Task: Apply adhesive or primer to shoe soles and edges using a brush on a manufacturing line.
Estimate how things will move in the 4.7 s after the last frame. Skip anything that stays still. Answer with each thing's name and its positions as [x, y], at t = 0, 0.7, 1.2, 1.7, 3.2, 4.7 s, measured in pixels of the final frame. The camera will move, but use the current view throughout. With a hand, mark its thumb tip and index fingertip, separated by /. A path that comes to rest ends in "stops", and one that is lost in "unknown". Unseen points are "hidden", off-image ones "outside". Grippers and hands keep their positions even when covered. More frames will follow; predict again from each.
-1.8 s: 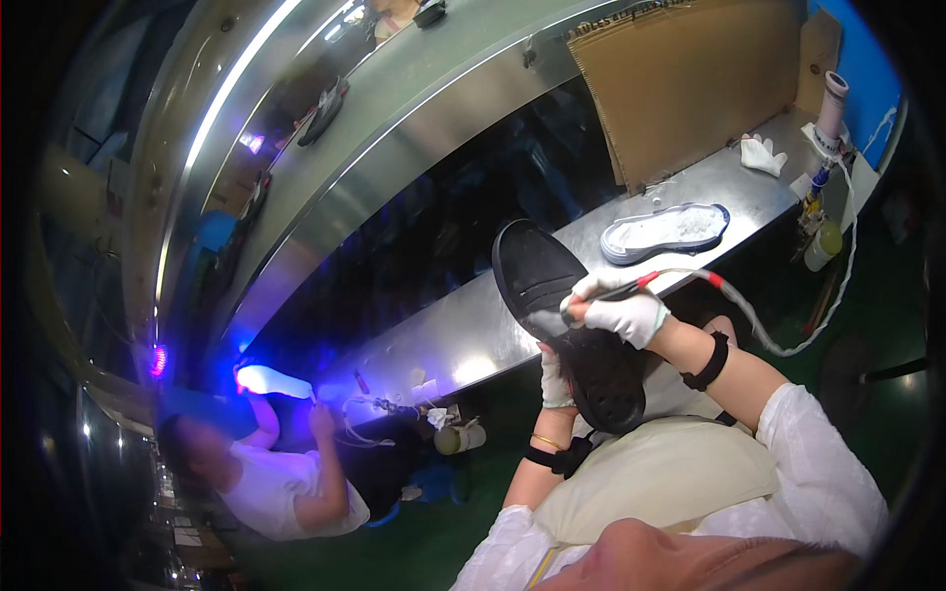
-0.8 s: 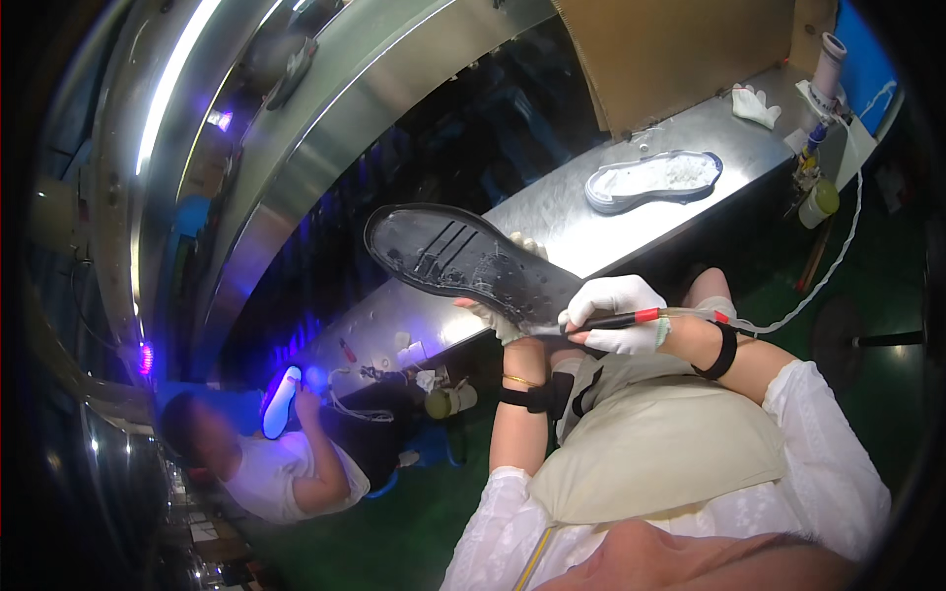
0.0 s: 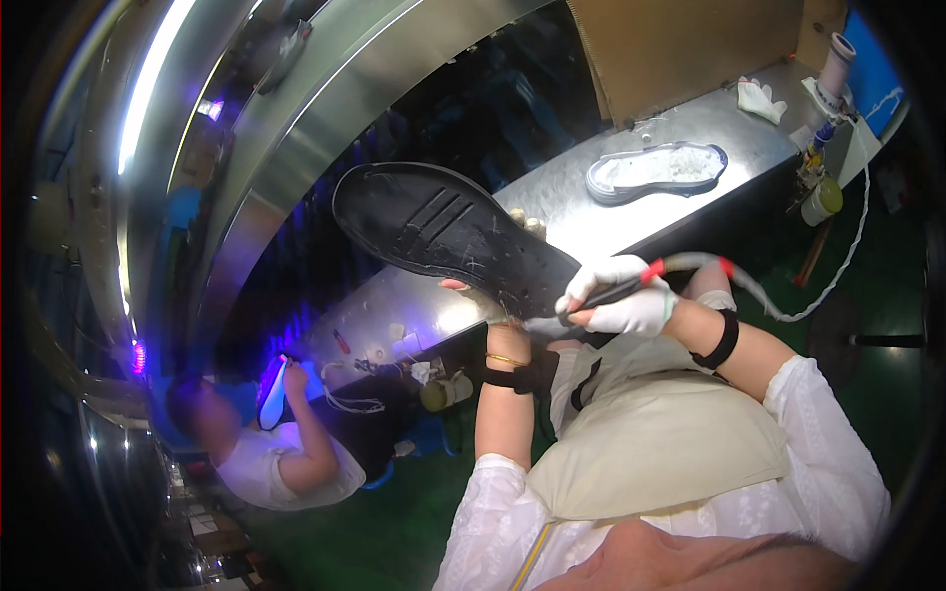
black shoe sole: [461, 244] [491, 212] [530, 208] [537, 224] [583, 278] [551, 280]
glue brush with red tape and hose: [603, 297] [616, 283] [606, 297] [621, 275] [571, 181] [608, 278]
left hand: [437, 288]/[492, 210] [445, 243]/[533, 200] [492, 201]/[556, 206] [505, 199]/[542, 201] [525, 269]/[559, 237] [487, 271]/[528, 239]
right hand: [579, 316]/[576, 306] [592, 308]/[592, 298] [599, 319]/[590, 317] [605, 310]/[600, 305] [544, 196]/[544, 185] [582, 304]/[579, 295]

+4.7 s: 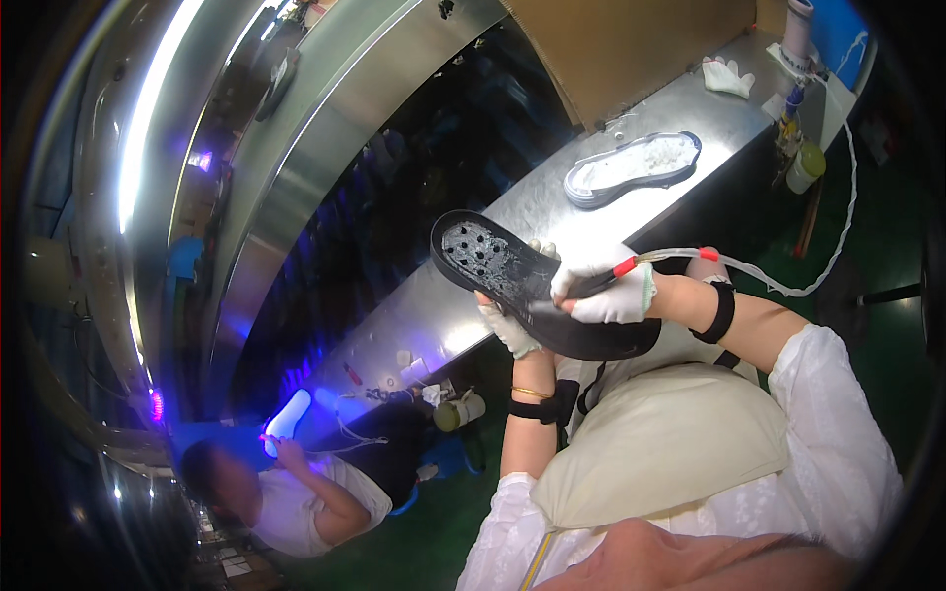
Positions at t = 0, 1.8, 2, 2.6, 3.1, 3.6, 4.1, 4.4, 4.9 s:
black shoe sole: [540, 291] [544, 272] [527, 269] [507, 257] [490, 250] [490, 234] [487, 227] [494, 221] [536, 209]
glue brush with red tape and hose: [588, 282] [604, 260] [579, 283] [583, 300] [580, 300] [598, 286] [593, 314] [602, 279] [598, 288]
left hand: [476, 290]/[512, 254] [507, 315]/[536, 280] [492, 314]/[519, 272] [477, 317]/[512, 262] [466, 312]/[500, 254] [470, 309]/[496, 244] [470, 309]/[490, 233] [461, 305]/[495, 233] [473, 275]/[524, 234]
right hand: [567, 311]/[563, 303] [575, 285]/[574, 277] [558, 300]/[555, 290] [560, 312]/[557, 299] [553, 323]/[550, 314] [563, 304]/[562, 297] [567, 322]/[569, 315] [571, 297]/[572, 290] [572, 312]/[573, 308]

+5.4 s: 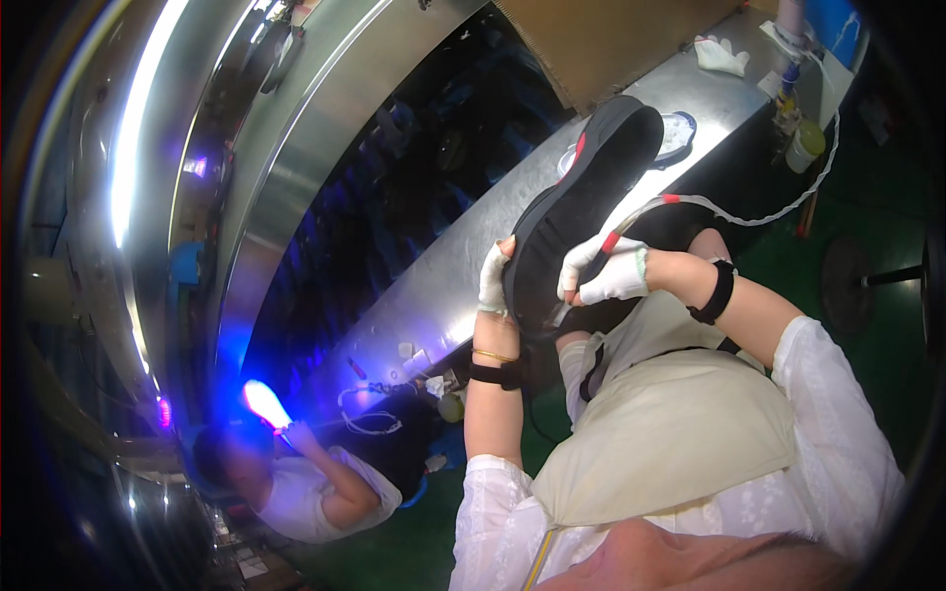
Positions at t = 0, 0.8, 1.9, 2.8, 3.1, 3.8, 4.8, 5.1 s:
black shoe sole: [573, 211] [567, 220] [528, 211] [517, 231] [520, 229] [525, 236] [476, 267] [500, 262]
glue brush with red tape and hose: [588, 270] [611, 229] [626, 179] [574, 156] [557, 238] [570, 174] [583, 211] [550, 237]
left hand: [497, 242]/[527, 231] [503, 234]/[539, 223] [478, 264]/[529, 221] [476, 301]/[528, 238] [477, 299]/[509, 250] [478, 296]/[540, 237] [456, 315]/[492, 261] [463, 327]/[508, 267]
right hand: [581, 305]/[572, 299] [607, 256]/[597, 252] [598, 206]/[601, 204] [543, 170]/[544, 160] [524, 251]/[525, 243] [550, 198]/[553, 190] [581, 210]/[577, 202] [529, 252]/[521, 239]

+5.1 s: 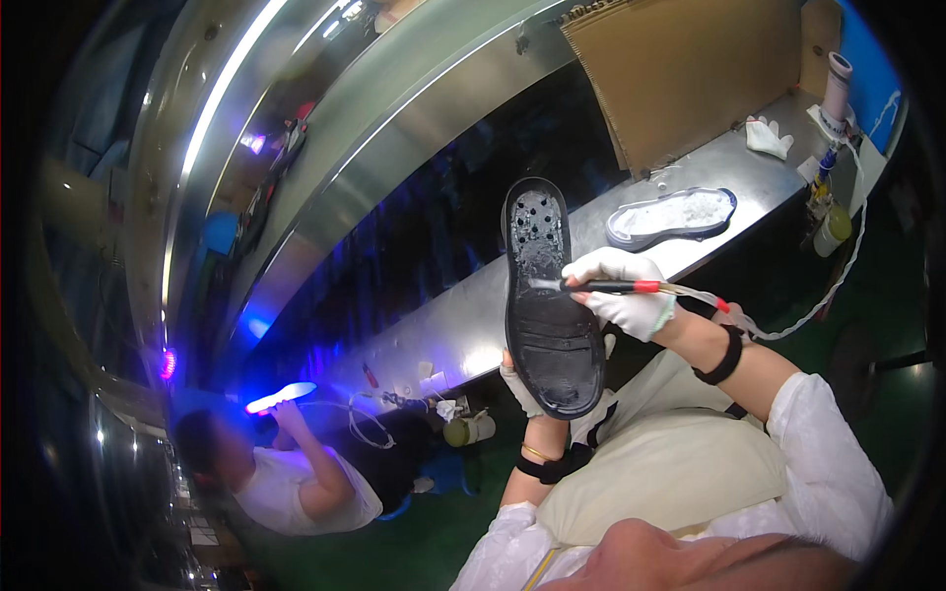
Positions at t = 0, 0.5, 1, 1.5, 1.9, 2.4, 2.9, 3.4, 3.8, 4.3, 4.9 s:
black shoe sole: [548, 300] [494, 292] [450, 6] outside stops
black shoe sole: hidden hidden hidden hidden hidden hidden hidden [258, 208] [258, 208] [245, 225] [275, 282]
glue brush with red tape and hose: [599, 285] [643, 286] [698, 240] [684, 244] [685, 257] [686, 255] [672, 243] [662, 243] [666, 249] [650, 263] [678, 259]
left hand: [501, 353]/[552, 306] [449, 359]/[485, 306] [373, 62]/[379, 64] [274, 172]/[257, 175] [331, 203]/[325, 186] [487, 333]/[484, 320] [274, 255]/[253, 258] [263, 237]/[243, 224] [265, 236]/[249, 225] [261, 236]/[259, 230] [179, 339]/[190, 321]
right hand: [578, 295]/[574, 282] [632, 301]/[625, 287] [693, 249]/[694, 233] [667, 258]/[670, 242] [673, 265]/[673, 248] [680, 261]/[676, 245] [665, 251]/[663, 234] [660, 249]/[660, 234] [658, 258]/[659, 243] [642, 270]/[642, 256] [662, 272]/[660, 253]

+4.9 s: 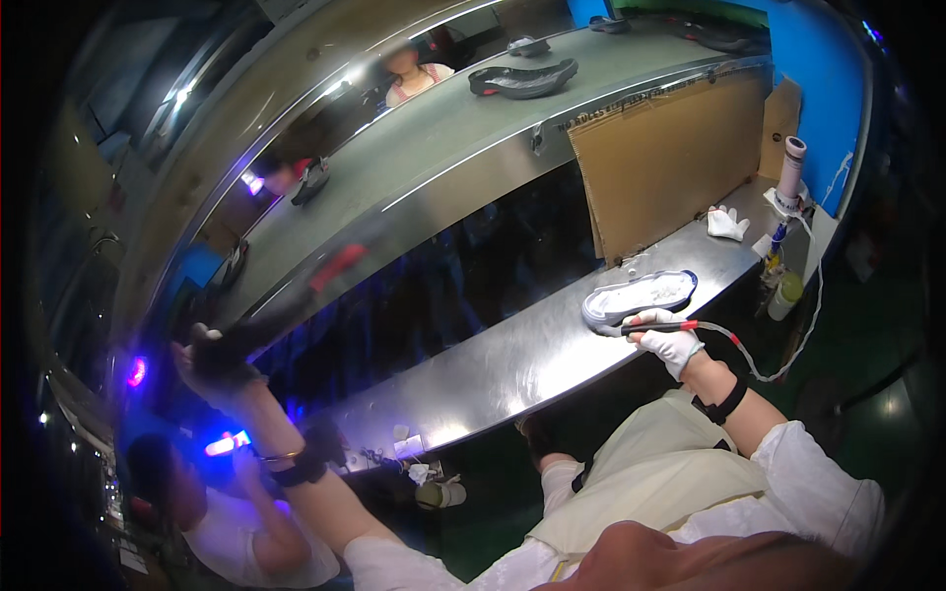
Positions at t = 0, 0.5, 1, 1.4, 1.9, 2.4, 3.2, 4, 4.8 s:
black shoe sole: [281, 313] [554, 409] [562, 394] [584, 378] [584, 387] [557, 381] [553, 399] [521, 366] [494, 352]
glue brush with red tape and hose: [647, 328] [647, 327] [595, 310] [570, 317] [587, 341] [582, 393] [618, 384] [608, 404] [631, 371]
left hand: [174, 339]/[191, 324] [462, 351]/[504, 321] [477, 357]/[523, 321] [511, 367]/[539, 322] [502, 382]/[545, 349] [483, 369]/[522, 334] [480, 383]/[524, 347] [501, 393]/[546, 348] [463, 385]/[520, 323]
right hand: [633, 340]/[632, 324] [637, 338]/[635, 326] [574, 322]/[575, 310] [547, 326]/[550, 313] [568, 353]/[563, 341] [570, 391]/[564, 383] [594, 399]/[594, 391] [591, 404]/[592, 397] [606, 384]/[603, 377]

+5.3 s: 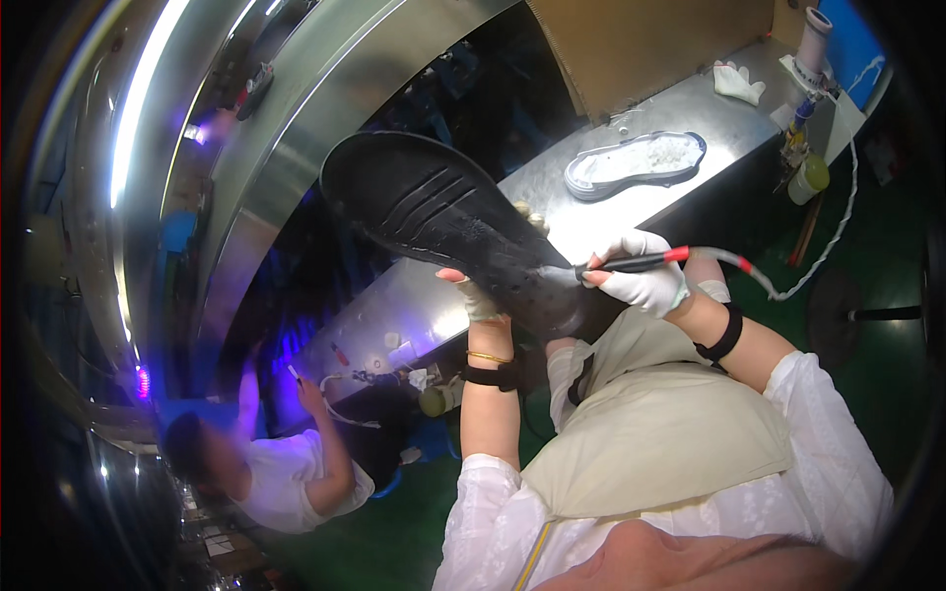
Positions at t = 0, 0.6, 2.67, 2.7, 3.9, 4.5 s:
black shoe sole: [458, 230] [515, 192] [485, 258] [493, 256] [573, 270] [573, 280]
glue brush with red tape and hose: [621, 266] [616, 280] [617, 217] [616, 219] [579, 178] [574, 239]
left hand: [434, 281]/[503, 202] [474, 214]/[553, 203] [457, 267]/[493, 232] [466, 262]/[501, 228] [531, 275]/[559, 240] [515, 274]/[542, 245]
right hand: [594, 278]/[596, 269] [591, 303]/[591, 295] [602, 230]/[597, 215] [602, 229]/[597, 216] [547, 185]/[549, 172] [550, 247]/[549, 234]

